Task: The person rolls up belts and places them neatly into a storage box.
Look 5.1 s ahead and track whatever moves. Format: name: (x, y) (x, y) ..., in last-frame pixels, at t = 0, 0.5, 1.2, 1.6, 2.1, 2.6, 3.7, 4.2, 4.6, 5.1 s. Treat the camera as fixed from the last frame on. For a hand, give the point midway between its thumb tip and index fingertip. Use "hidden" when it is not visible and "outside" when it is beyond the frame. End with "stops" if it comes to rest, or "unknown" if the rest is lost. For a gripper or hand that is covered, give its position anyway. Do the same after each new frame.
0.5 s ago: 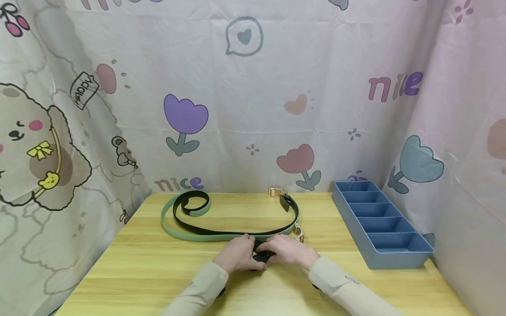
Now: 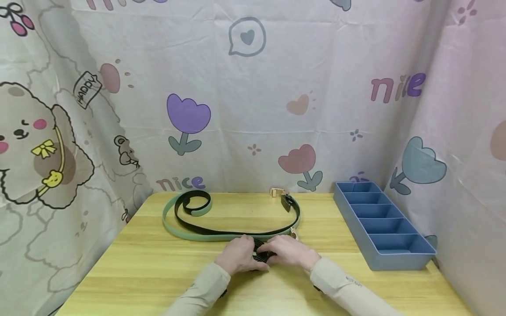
black belt with gold buckle: (263, 253) (261, 254) (262, 253) (262, 253) (263, 254) (262, 240) (272, 234) (274, 236) (284, 232) (322, 211)
left hand: (254, 261) (255, 260) (258, 259) (258, 257) (257, 264) (259, 239) (269, 223) (272, 228) (283, 225) (304, 229)
right hand: (256, 262) (257, 262) (259, 264) (257, 263) (263, 260) (261, 243) (270, 235) (270, 241) (286, 237) (323, 215)

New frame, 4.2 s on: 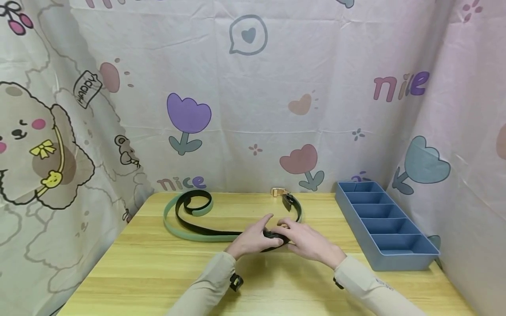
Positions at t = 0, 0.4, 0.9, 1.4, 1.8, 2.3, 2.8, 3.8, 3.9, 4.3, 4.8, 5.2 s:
black belt with gold buckle: (275, 237) (286, 232) (323, 212) (367, 195) (374, 203) (370, 211) (372, 211) (377, 212) stops
left hand: (274, 228) (285, 225) (306, 229) (352, 259) (377, 272) (377, 275) (375, 275) (297, 242) (291, 240) (251, 229) (193, 217) (176, 221)
right hand: (272, 242) (287, 237) (325, 215) (370, 194) (378, 201) (376, 210) unknown

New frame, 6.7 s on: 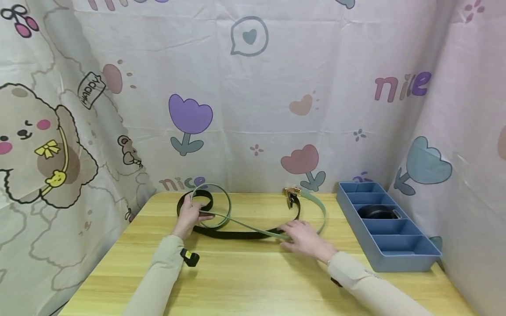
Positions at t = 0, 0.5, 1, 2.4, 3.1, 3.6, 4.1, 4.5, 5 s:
green belt: (245, 226) (251, 228) (252, 258) (259, 263) (275, 230) (280, 219) (297, 211) (303, 205) (307, 204)
left hand: (190, 199) (185, 188) (159, 195) (202, 218) (233, 243) (254, 252) (255, 251) (254, 256) (255, 257)
right hand: (276, 239) (297, 247) (331, 258) (271, 256) (294, 214) (284, 213) (264, 261) (276, 252) (271, 265)

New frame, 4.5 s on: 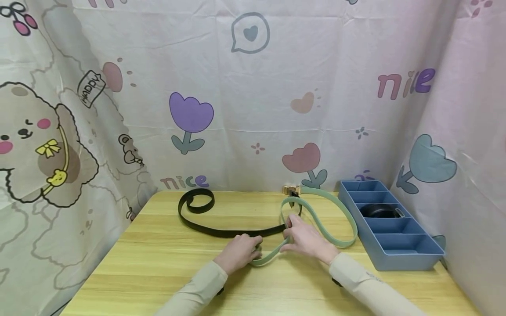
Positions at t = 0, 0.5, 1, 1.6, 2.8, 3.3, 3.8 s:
left hand: (256, 255) (257, 256) (260, 259) (258, 259) (258, 264) stops
right hand: (278, 251) (272, 264) (271, 260) (261, 267) (259, 264) stops

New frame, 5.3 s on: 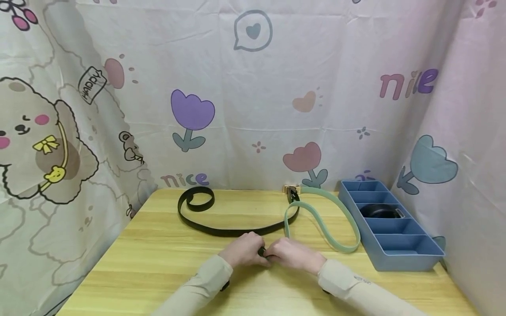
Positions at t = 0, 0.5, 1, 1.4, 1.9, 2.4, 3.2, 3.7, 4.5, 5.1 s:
green belt: (314, 212) (315, 216) (318, 219) (321, 230) (321, 233) (316, 237) (266, 253) stops
right hand: (262, 264) (261, 266) (263, 261) (262, 263) (262, 261) (262, 259) (265, 254) stops

